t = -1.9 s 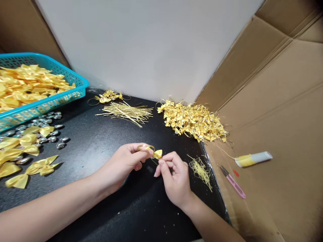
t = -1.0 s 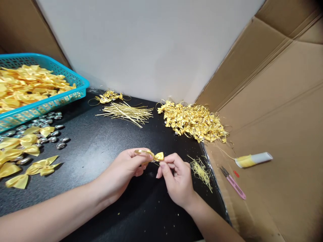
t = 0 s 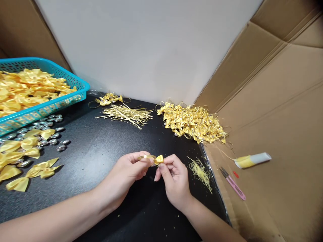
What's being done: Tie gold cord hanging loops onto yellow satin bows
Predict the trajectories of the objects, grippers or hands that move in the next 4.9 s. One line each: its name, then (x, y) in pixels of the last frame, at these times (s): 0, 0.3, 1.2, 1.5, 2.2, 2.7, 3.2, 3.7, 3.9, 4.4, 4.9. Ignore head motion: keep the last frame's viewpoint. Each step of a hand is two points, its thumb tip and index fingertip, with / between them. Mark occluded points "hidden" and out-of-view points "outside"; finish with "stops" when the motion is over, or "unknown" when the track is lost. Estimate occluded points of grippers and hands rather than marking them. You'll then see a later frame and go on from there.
yellow satin bow with gold loop and silver charm: (157, 160) (155, 158) (158, 157) (158, 157) (152, 153) (154, 155) (153, 158) (156, 156) stops
needle with yellow thread: hidden hidden (158, 170) (157, 171) (193, 162) (215, 160) (188, 176) hidden hidden hidden hidden
left hand: (155, 161)/(149, 167) (156, 157)/(150, 167) (158, 159)/(155, 165) (158, 157)/(155, 164) (152, 152)/(147, 157) (153, 154)/(148, 159) (155, 158)/(151, 159) (158, 161)/(156, 158) (158, 162)/(155, 159) (156, 158)/(155, 159) (158, 163)/(155, 158)
right hand: (159, 163)/(161, 170) (158, 163)/(157, 164) (165, 160)/(160, 162) (163, 158)/(159, 161) (255, 173)/(256, 182) (318, 169)/outside (266, 157)/(267, 160) (164, 159)/(162, 163) (163, 161)/(161, 168) (162, 165)/(161, 172) (162, 164)/(162, 171)

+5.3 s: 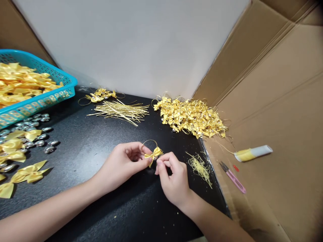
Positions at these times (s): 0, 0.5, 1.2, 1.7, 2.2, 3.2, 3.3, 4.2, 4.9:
left hand: (155, 160)/(151, 159) (153, 157)/(149, 160) (153, 158)/(148, 163) (151, 158)/(149, 162) (151, 162)/(150, 166) (152, 159)/(149, 164) (151, 160)/(150, 165) (157, 159)/(154, 166) (150, 158)/(150, 162)
right hand: (160, 162)/(158, 168) (159, 163)/(157, 170) (157, 164)/(157, 170) (157, 166)/(157, 171) (157, 166)/(157, 171) (157, 164)/(156, 170) (157, 164)/(156, 170) (157, 160)/(156, 166) (155, 155)/(152, 156)

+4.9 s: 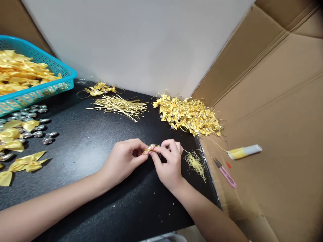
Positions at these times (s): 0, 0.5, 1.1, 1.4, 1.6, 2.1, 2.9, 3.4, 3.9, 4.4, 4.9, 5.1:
needle with yellow thread: (186, 151) (185, 150) (150, 157) (172, 153) (185, 151) (185, 151) (165, 154) (151, 156) (156, 161) (156, 161) (154, 164) (154, 165)
right hand: (153, 149)/(150, 150) (157, 148)/(153, 150) (155, 151)/(157, 150) (152, 152)/(153, 150) (151, 151)/(151, 151) (152, 152)/(151, 152) (152, 153)/(152, 156) (156, 150)/(154, 153) (157, 154)/(156, 156) (158, 153)/(158, 155) (155, 151)/(154, 153) (153, 151)/(151, 153)

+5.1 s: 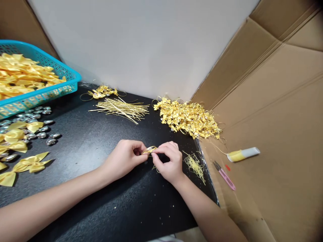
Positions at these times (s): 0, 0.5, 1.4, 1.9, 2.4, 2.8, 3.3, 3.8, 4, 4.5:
yellow satin bow with gold loop and silver charm: (150, 151) (145, 152) (150, 152) (149, 151) (149, 153) (149, 152) (148, 151) (147, 146) (146, 147) (144, 142)
needle with yellow thread: (155, 167) (152, 166) (169, 149) (209, 145) (209, 145) (203, 143) (201, 143) (181, 146) (178, 145) (144, 127)
left hand: (148, 154)/(145, 160) (148, 156)/(141, 162) (148, 154)/(143, 159) (147, 153)/(141, 157) (146, 154)/(142, 159) (146, 154)/(142, 159) (145, 152)/(142, 157) (146, 145)/(139, 141) (143, 150)/(135, 155) (155, 150)/(159, 144)
right hand: (154, 152)/(152, 155) (150, 154)/(145, 155) (183, 143)/(180, 147) (253, 141)/(246, 147) (255, 139)/(251, 144) (252, 138)/(248, 142) (252, 137)/(248, 141) (222, 132)/(219, 134) (219, 135)/(217, 136) (165, 104)/(163, 107)

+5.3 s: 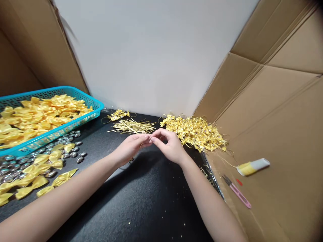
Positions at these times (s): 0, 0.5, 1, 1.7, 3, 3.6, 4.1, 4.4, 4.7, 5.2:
yellow satin bow with gold loop and silver charm: (131, 160) (134, 161) (136, 162) (136, 162) (139, 156) (145, 161) (148, 153) (148, 153) (146, 151) (141, 150)
needle with yellow thread: (150, 138) (156, 135) (148, 137) (148, 143) (161, 141) (157, 144) (159, 142) (158, 140) (160, 138) (161, 137)
left hand: (153, 137)/(155, 141) (153, 140)/(152, 149) (148, 139)/(150, 145) (147, 144)/(148, 149) (142, 145)/(144, 146) (142, 156)/(140, 159) (145, 152)/(141, 155) (146, 148)/(144, 150) (146, 145)/(140, 149) (141, 144)/(138, 148)
right hand: (152, 139)/(151, 142) (157, 135)/(157, 138) (150, 139)/(146, 136) (150, 144)/(149, 146) (182, 138)/(181, 141) (169, 133)/(171, 134) (173, 129)/(175, 130) (172, 129)/(175, 131) (176, 127)/(178, 129) (182, 126)/(183, 127)

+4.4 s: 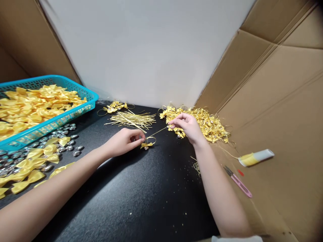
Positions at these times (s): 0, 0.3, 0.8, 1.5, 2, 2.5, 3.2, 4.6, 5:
yellow satin bow with gold loop and silver charm: (146, 145) (145, 143) (140, 143) (142, 142) (142, 142) (144, 144) stops
needle with yellow thread: (157, 132) (159, 130) (160, 129) (160, 130) (162, 151) (151, 151) hidden hidden hidden
left hand: (145, 140)/(143, 143) (144, 138)/(139, 142) (139, 136)/(136, 141) (139, 140)/(142, 141) (139, 140)/(143, 141) (141, 141)/(144, 143) (145, 140)/(143, 141) (146, 145)/(148, 142) (147, 146)/(147, 144)
right hand: (172, 120)/(175, 122) (176, 118)/(178, 120) (182, 116)/(184, 118) (176, 120)/(180, 121) (178, 152)/(179, 151) (147, 141)/(147, 144) (151, 144)/(150, 147) stops

